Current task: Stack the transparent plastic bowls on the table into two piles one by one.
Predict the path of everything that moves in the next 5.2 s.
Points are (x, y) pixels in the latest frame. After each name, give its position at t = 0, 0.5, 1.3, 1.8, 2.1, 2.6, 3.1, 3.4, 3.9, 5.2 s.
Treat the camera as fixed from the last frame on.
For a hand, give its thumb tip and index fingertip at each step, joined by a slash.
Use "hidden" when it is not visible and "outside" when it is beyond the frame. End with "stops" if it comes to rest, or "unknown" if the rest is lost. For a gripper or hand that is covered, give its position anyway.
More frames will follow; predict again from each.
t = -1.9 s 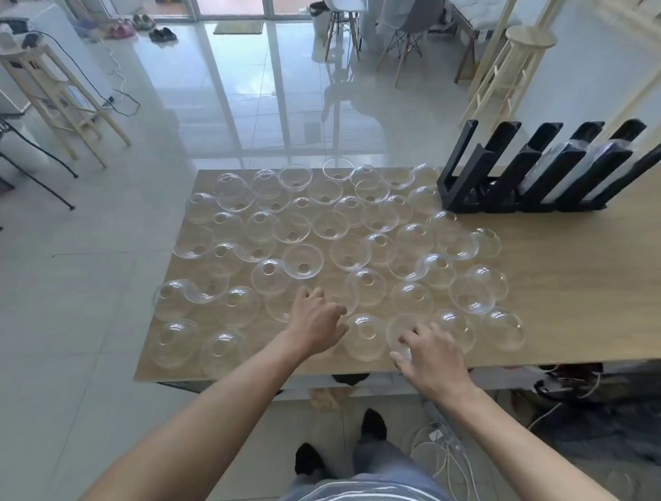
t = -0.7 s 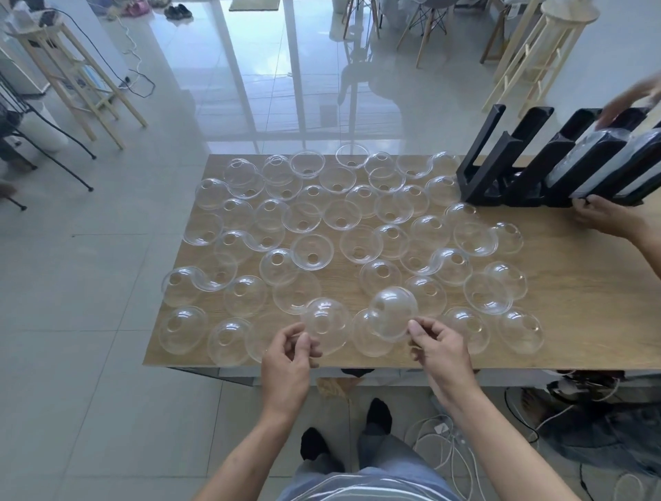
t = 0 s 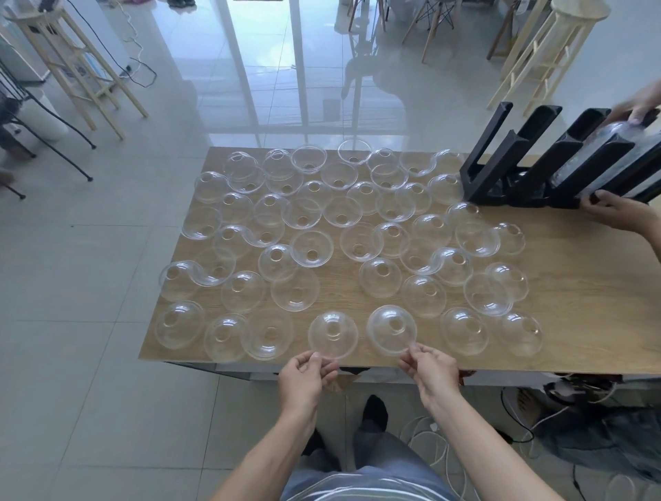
clear plastic dome bowl: (333, 335) (335, 333) (349, 321) (350, 321) (350, 321) (350, 321) (350, 321) hidden hidden hidden
clear plastic dome bowl: (295, 288) (295, 288) (295, 288) (295, 288) (295, 285) (306, 278) (338, 304) (345, 320) (348, 319) (345, 310)
clear plastic dome bowl: (422, 296) (422, 296) (422, 296) (422, 296) (425, 291) (429, 290) (412, 304) (397, 320) (396, 317) (399, 313)
left hand: (316, 354)/(317, 355) (337, 354)/(315, 334) (360, 342)/(323, 307) (319, 310)/(305, 294) (310, 299)/(307, 296) (313, 288)/(314, 288) (320, 316)/(324, 310) (325, 331)/(327, 328) (365, 338)/(331, 294) (320, 261)/(322, 260)
right hand: (409, 348)/(407, 348) (387, 338)/(417, 320) (400, 326)/(430, 306) (423, 302)/(437, 275) (420, 302)/(435, 273) (422, 298)/(441, 268) (405, 315)/(425, 279) (390, 331)/(404, 294) (386, 334)/(409, 293) (426, 264)/(426, 263)

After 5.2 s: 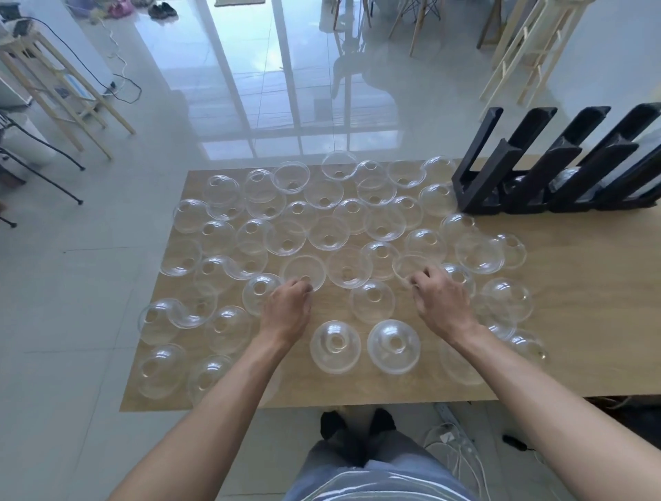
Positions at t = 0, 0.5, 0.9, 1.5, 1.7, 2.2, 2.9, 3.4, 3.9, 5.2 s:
clear plastic dome bowl: (304, 273) (301, 285) (331, 347) (328, 344) (329, 341) (332, 333) (343, 336) (342, 337) (342, 337) hidden
clear plastic dome bowl: (414, 271) (416, 296) (395, 347) (394, 346) (395, 345) (393, 342) (395, 338) (399, 342) (399, 342) hidden
clear plastic dome bowl: (349, 268) (349, 268) (349, 268) (349, 268) (349, 268) (349, 268) (349, 268) (349, 268) (342, 263) (342, 329)
clear plastic dome bowl: (372, 301) (372, 301) (372, 301) (372, 301) (372, 301) (372, 301) (372, 301) (372, 301) (368, 298) (402, 344)
left hand: (306, 293)/(308, 291) (287, 296)/(289, 294) (303, 353)/(307, 345) (300, 335)/(291, 325) (307, 328)/(293, 313) (343, 352)/(320, 305) (357, 359)/(332, 314) (330, 294)/(315, 270) (335, 279)/(333, 273) (329, 347)/(311, 334)
right hand: (420, 290)/(420, 287) (436, 309)/(432, 303) (424, 356)/(419, 349) (423, 340)/(425, 329) (399, 349)/(411, 326) (381, 360)/(409, 314) (385, 358)/(413, 309) (380, 308)/(400, 272) (363, 311)/(372, 275) (392, 364)/(410, 312)

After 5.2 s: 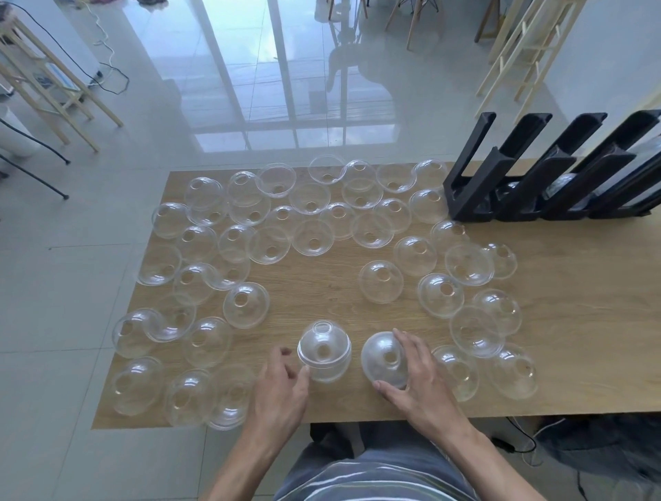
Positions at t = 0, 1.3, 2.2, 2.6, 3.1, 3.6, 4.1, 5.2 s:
clear plastic dome bowl: (324, 345) (336, 336) (340, 338) (342, 339) (342, 339) (342, 339) hidden hidden
clear plastic dome bowl: (387, 358) (387, 337) (390, 337) (390, 337) (390, 337) (390, 337) (390, 337) hidden
clear plastic dome bowl: (452, 373) (452, 373) (452, 373) (452, 373) (455, 377) (439, 376) (335, 335) (363, 341)
clear plastic dome bowl: (512, 371) (512, 371) (512, 371) (512, 371) (511, 381) (513, 387) (430, 337) (418, 355)
left hand: (310, 364)/(292, 349) (347, 363)/(325, 310) (398, 351)/(379, 282) (460, 384)/(451, 340) (458, 403)/(452, 350) (447, 402)/(437, 344) (343, 358)/(324, 310) (379, 371)/(370, 313)
right hand: (375, 382)/(395, 327) (375, 357)/(402, 309) (456, 368)/(503, 320) (511, 386)/(558, 358) (493, 393)/(531, 367) (500, 405)/(542, 373) (414, 359)/(449, 314) (402, 371)/(446, 330)

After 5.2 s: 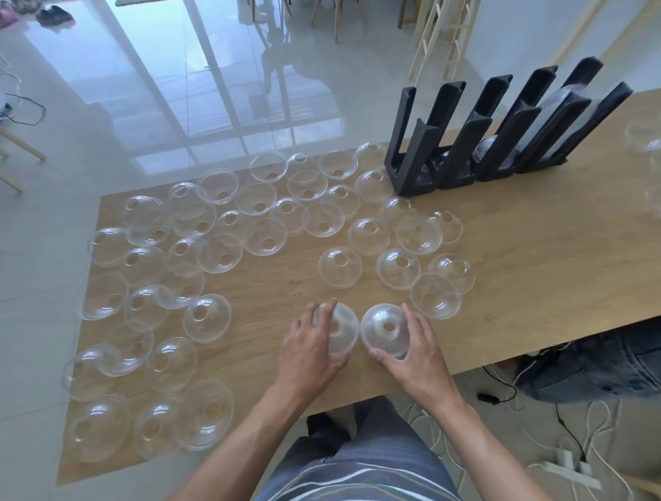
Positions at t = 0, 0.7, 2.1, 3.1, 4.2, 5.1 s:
clear plastic dome bowl: (340, 268) (342, 266) (334, 324) (352, 309) (352, 309) hidden
clear plastic dome bowl: (435, 295) (433, 293) (392, 326) (411, 319) (411, 319) hidden
clear plastic dome bowl: (398, 269) (398, 269) (398, 269) (398, 269) (391, 260) (349, 309)
clear plastic dome bowl: (451, 275) (451, 275) (451, 275) (451, 275) (447, 272) (410, 319)
left hand: (351, 353)/(332, 299) (352, 282)/(331, 247) (347, 345)/(320, 298) (378, 283)/(357, 250) (400, 277)/(388, 232) (366, 330)/(346, 281)
right hand: (371, 348)/(407, 300) (432, 324)/(428, 307) (422, 320)/(425, 316) (441, 295)/(462, 278) (437, 278)/(471, 253) (399, 334)/(422, 292)

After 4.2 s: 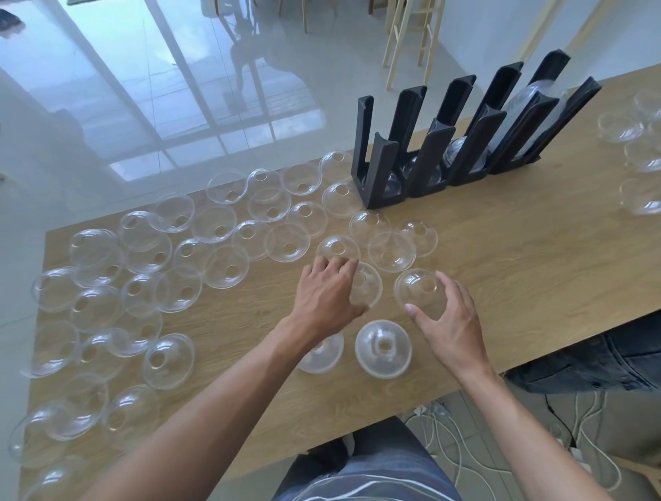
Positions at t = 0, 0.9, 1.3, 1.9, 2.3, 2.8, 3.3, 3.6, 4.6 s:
clear plastic dome bowl: (359, 285) (317, 343) (325, 336) (328, 337) (328, 337) (328, 337) hidden hidden hidden
clear plastic dome bowl: (419, 292) (383, 347) (391, 339) (392, 339) (392, 339) (392, 339) hidden hidden hidden
clear plastic dome bowl: (391, 251) (391, 251) (391, 251) (393, 252) (391, 252) (336, 256) (321, 332) (323, 336) (332, 320)
clear plastic dome bowl: (418, 239) (418, 239) (418, 239) (417, 237) (417, 237) (421, 260) (391, 336) (392, 338) (391, 314)
left hand: (369, 304)/(354, 256) (334, 367)/(311, 314) (348, 338)/(321, 291) (384, 273)/(392, 249) (383, 262)/(387, 258) (320, 258)/(322, 253) (291, 322)/(301, 331) (290, 333)/(295, 329) (359, 336)/(311, 290)
right hand: (407, 304)/(442, 272) (370, 369)/(392, 321) (389, 344)/(414, 302) (422, 262)/(435, 227) (413, 254)/(422, 221) (413, 274)/(428, 238) (382, 354)/(396, 307) (378, 359)/(399, 307) (382, 333)/(408, 279)

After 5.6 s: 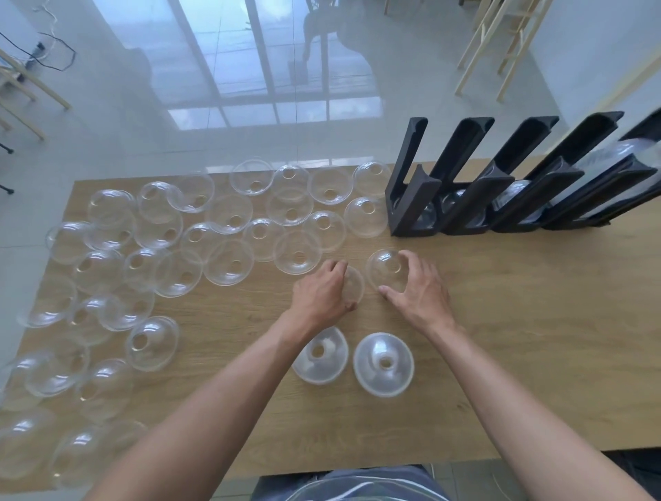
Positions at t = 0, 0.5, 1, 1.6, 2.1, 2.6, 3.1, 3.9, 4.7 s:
clear plastic dome bowl: (342, 285) (328, 297) (321, 352) (263, 346) (257, 341) (257, 341) (257, 341) hidden hidden
clear plastic dome bowl: (388, 270) (410, 307) (381, 364) (332, 344) (328, 344) (328, 344) (328, 344) hidden hidden
clear plastic dome bowl: (296, 252) (296, 252) (296, 252) (296, 252) (296, 252) (299, 261) (275, 265) (256, 339) (265, 337)
clear plastic dome bowl: (324, 230) (324, 230) (324, 230) (324, 230) (324, 230) (325, 230) (334, 255) (323, 344) (332, 341)
left hand: (356, 304)/(343, 261) (348, 318)/(331, 264) (344, 384)/(320, 312) (284, 372)/(254, 315) (259, 298)/(247, 275) (285, 280)/(289, 263) (268, 274)/(270, 274) (225, 340)/(228, 351) (282, 362)/(259, 302)
right hand: (379, 289)/(403, 256) (400, 331)/(430, 282) (362, 386)/(399, 335) (313, 372)/(352, 317) (343, 307)/(363, 277) (331, 256)/(329, 224) (327, 274)/(339, 235) (315, 370)/(339, 314) (315, 365)/(339, 311)

